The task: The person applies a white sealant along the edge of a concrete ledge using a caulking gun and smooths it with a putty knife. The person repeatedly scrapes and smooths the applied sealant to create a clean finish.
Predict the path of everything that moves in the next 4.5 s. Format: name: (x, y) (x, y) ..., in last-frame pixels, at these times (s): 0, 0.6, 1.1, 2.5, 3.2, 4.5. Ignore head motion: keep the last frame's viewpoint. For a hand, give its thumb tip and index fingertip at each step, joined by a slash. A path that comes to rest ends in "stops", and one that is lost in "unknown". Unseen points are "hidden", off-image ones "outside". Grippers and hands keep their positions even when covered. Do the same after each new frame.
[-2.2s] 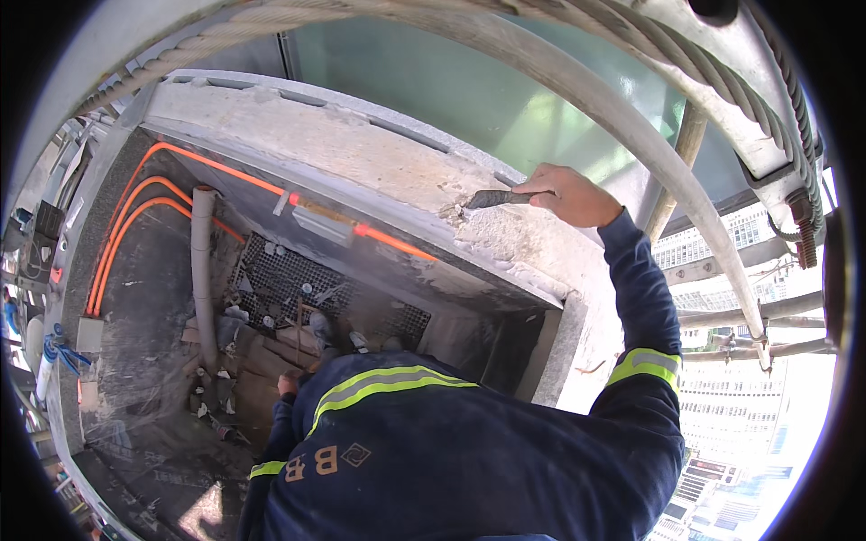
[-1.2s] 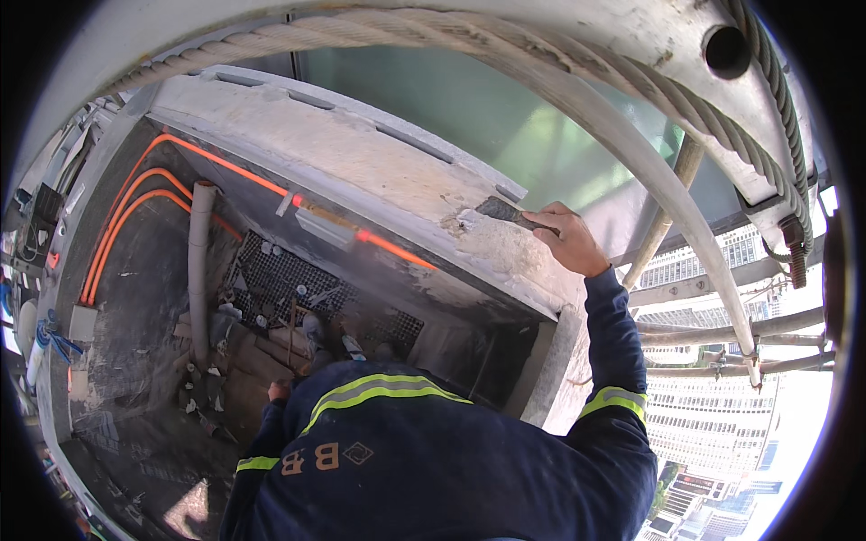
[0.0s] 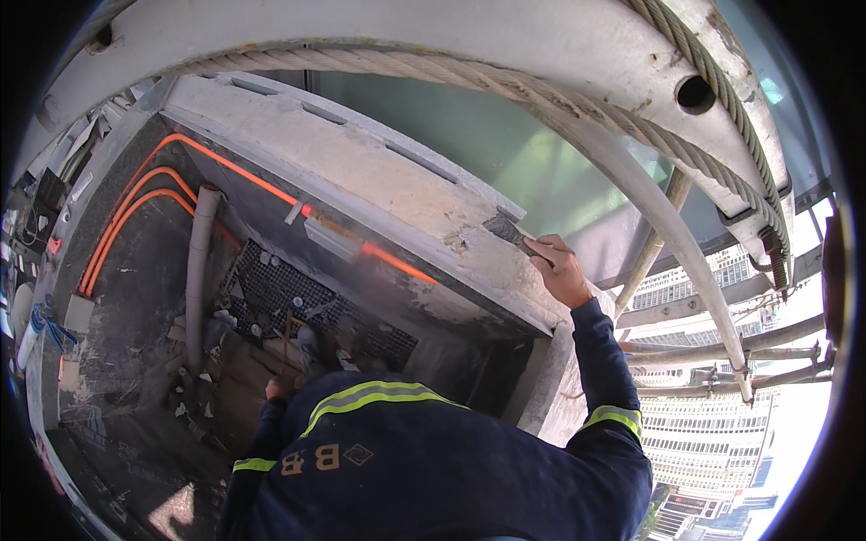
narrow putty knife with white-smeared blade: (518, 238) (515, 224) (509, 246) (549, 301) (559, 281) (516, 237)
left hand: (296, 382)/(290, 383) (288, 379)/(281, 380) (283, 378)/(277, 377) (279, 364)/(274, 361) (287, 370)/(278, 369) (287, 358)/(283, 358)
right hand: (534, 260)/(526, 240) (531, 239)/(522, 222) (527, 261)/(515, 244) (569, 308)/(554, 300) (576, 295)/(568, 276) (539, 243)/(519, 234)

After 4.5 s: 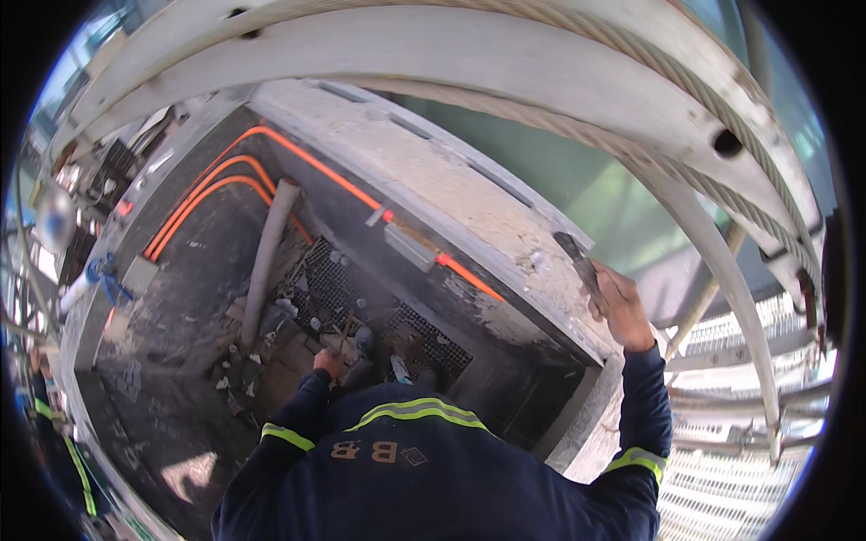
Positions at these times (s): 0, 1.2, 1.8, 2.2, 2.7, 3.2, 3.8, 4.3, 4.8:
narrow putty knife with white-smeared blade: (582, 265) (197, 237) (205, 215) (174, 233) (181, 232) (256, 186) (244, 246) (267, 183) (263, 133)
wide gray putty knife: hidden hidden (154, 273) (164, 258) (174, 230) (225, 208) (237, 227) (219, 309) (243, 321)
left hand: (344, 354)/(341, 353) (124, 222)/(120, 228) (155, 286)/(164, 279) (165, 281)/(163, 265) (166, 261)/(173, 245) (213, 235)/(227, 219) (225, 254)/(242, 236) (213, 327)/(222, 317) (234, 335)/(246, 329)
right hand: (602, 273)/(585, 263) (194, 247)/(206, 239) (204, 218)/(214, 215) (173, 246)/(180, 231) (179, 250)/(189, 227) (264, 193)/(258, 191) (252, 247)/(248, 270) (269, 189)/(275, 194) (264, 142)/(269, 142)

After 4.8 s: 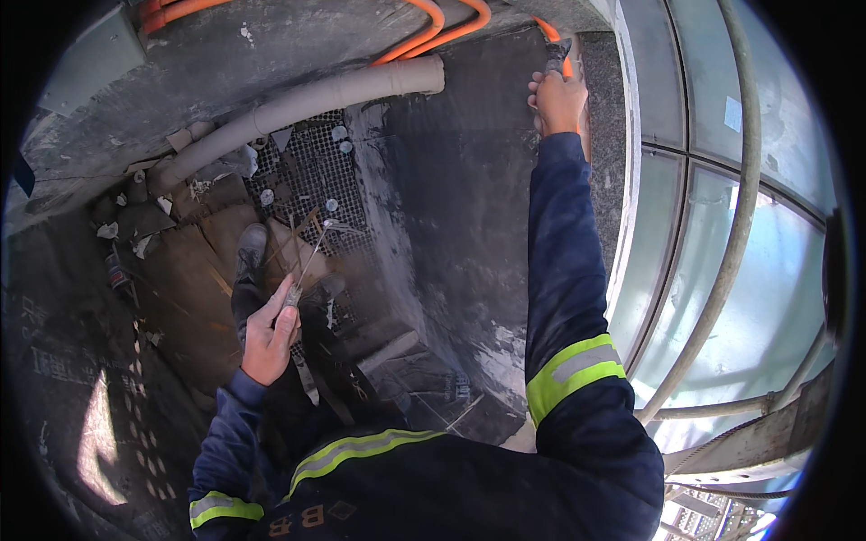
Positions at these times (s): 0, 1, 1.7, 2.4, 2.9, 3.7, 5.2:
narrow putty knife with white-smeared blade: (556, 61) (547, 91) (547, 102) (548, 97) (557, 86) (555, 83) (544, 82)
wide gray putty knife: (303, 275) (313, 267) (298, 252) (295, 257) (290, 257) stops
left hand: (290, 306)/(290, 279) (298, 298)/(297, 267) (287, 287)/(284, 258) (283, 292)/(282, 265) (279, 290)/(276, 263) (278, 292)/(276, 266) (276, 292)/(269, 260)
right hand: (548, 73)/(541, 70) (544, 105)/(533, 101) (534, 108)/(542, 111) (530, 90)/(533, 96) (545, 75)/(542, 78) (542, 71)/(544, 79) (534, 80)/(529, 84)

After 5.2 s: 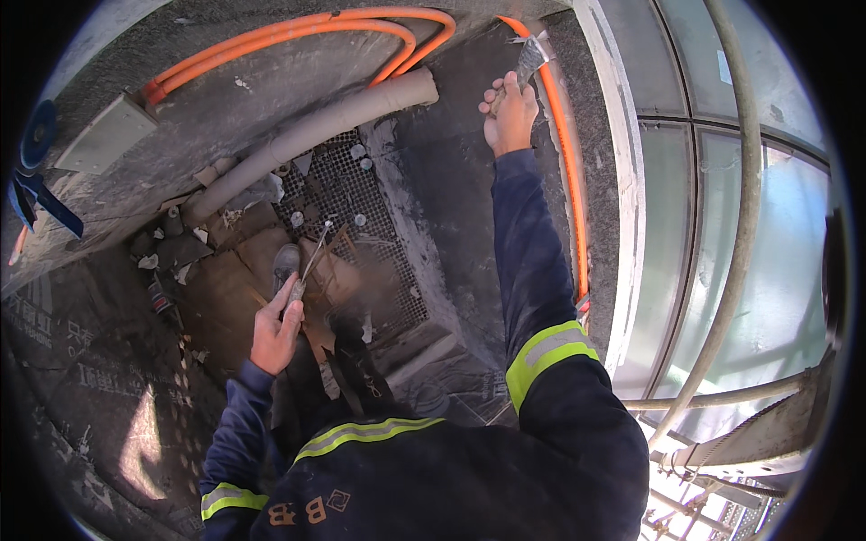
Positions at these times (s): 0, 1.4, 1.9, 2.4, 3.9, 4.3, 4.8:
narrow putty knife with white-smeared blade: (521, 74) (524, 57) (527, 80) (515, 70) (538, 87) (530, 107) (544, 107)
wide gray putty knife: (306, 272) (299, 295) (309, 287) (310, 288) (303, 282) (308, 276) (299, 280)
left hand: (298, 301)/(292, 274) (293, 318)/(291, 296) (303, 311)/(299, 287) (305, 313)/(301, 290) (295, 306)/(292, 284) (301, 301)/(300, 281) (293, 305)/(290, 282)
right hand: (510, 75)/(508, 80) (508, 54)/(502, 63) (518, 86)/(510, 95) (508, 77)/(505, 93) (539, 91)/(520, 90) (534, 110)/(516, 110) (548, 113)/(529, 112)

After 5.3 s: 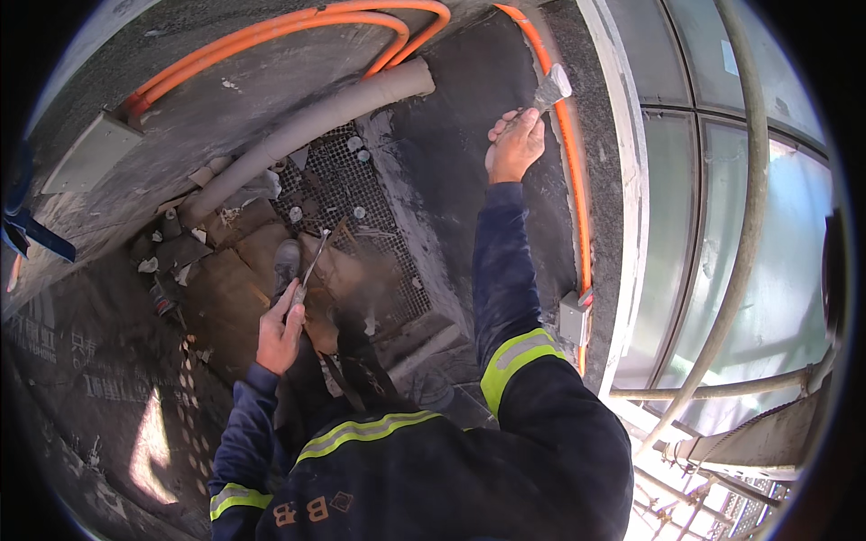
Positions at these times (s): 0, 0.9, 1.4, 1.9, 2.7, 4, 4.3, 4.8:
narrow putty knife with white-smeared blade: (539, 103) (548, 120) (525, 140) (558, 279) (610, 388) (598, 383) (617, 378) (608, 364)
wide gray putty knife: (304, 280) (305, 282) (313, 270) (435, 262) (472, 288) (494, 288) (490, 288) (461, 279)
left hand: (299, 305)/(296, 283) (298, 306)/(295, 284) (302, 296)/(299, 272) (418, 289)/(423, 250) (455, 304)/(464, 281) (482, 306)/(485, 284) (481, 306)/(481, 282) (449, 299)/(453, 275)
right hand: (534, 113)/(515, 114) (554, 128)/(530, 126) (526, 150)/(504, 153) (564, 297)/(538, 298) (609, 392)/(613, 383) (597, 399)/(602, 385) (615, 392)/(619, 384) (602, 376)/(602, 370)

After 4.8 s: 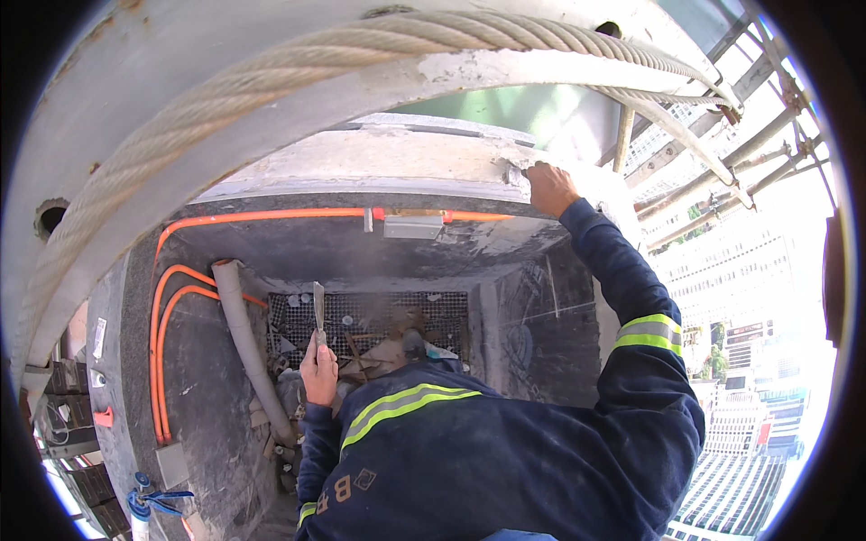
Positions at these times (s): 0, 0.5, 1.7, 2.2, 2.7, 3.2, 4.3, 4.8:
narrow putty knife with white-smeared blade: (524, 172) (513, 189) (548, 187) (528, 173) (553, 195) (569, 187) (278, 346) (243, 351)
wide gray putty knife: (319, 326) (331, 322) (339, 316) (328, 323) (341, 314) (347, 312) (227, 342) (243, 371)
left hand: (322, 345)/(319, 328) (333, 342)/(331, 325) (340, 336)/(337, 319) (329, 341)/(326, 325) (340, 334)/(340, 318) (346, 332)/(342, 315) (237, 375)/(226, 347) (248, 395)/(265, 369)
right hand: (535, 184)/(531, 181) (526, 216)/(521, 209) (564, 205)/(549, 184) (539, 184)/(527, 170) (570, 209)/(555, 190) (589, 193)/(571, 183) (303, 355)/(284, 328) (259, 350)/(262, 373)

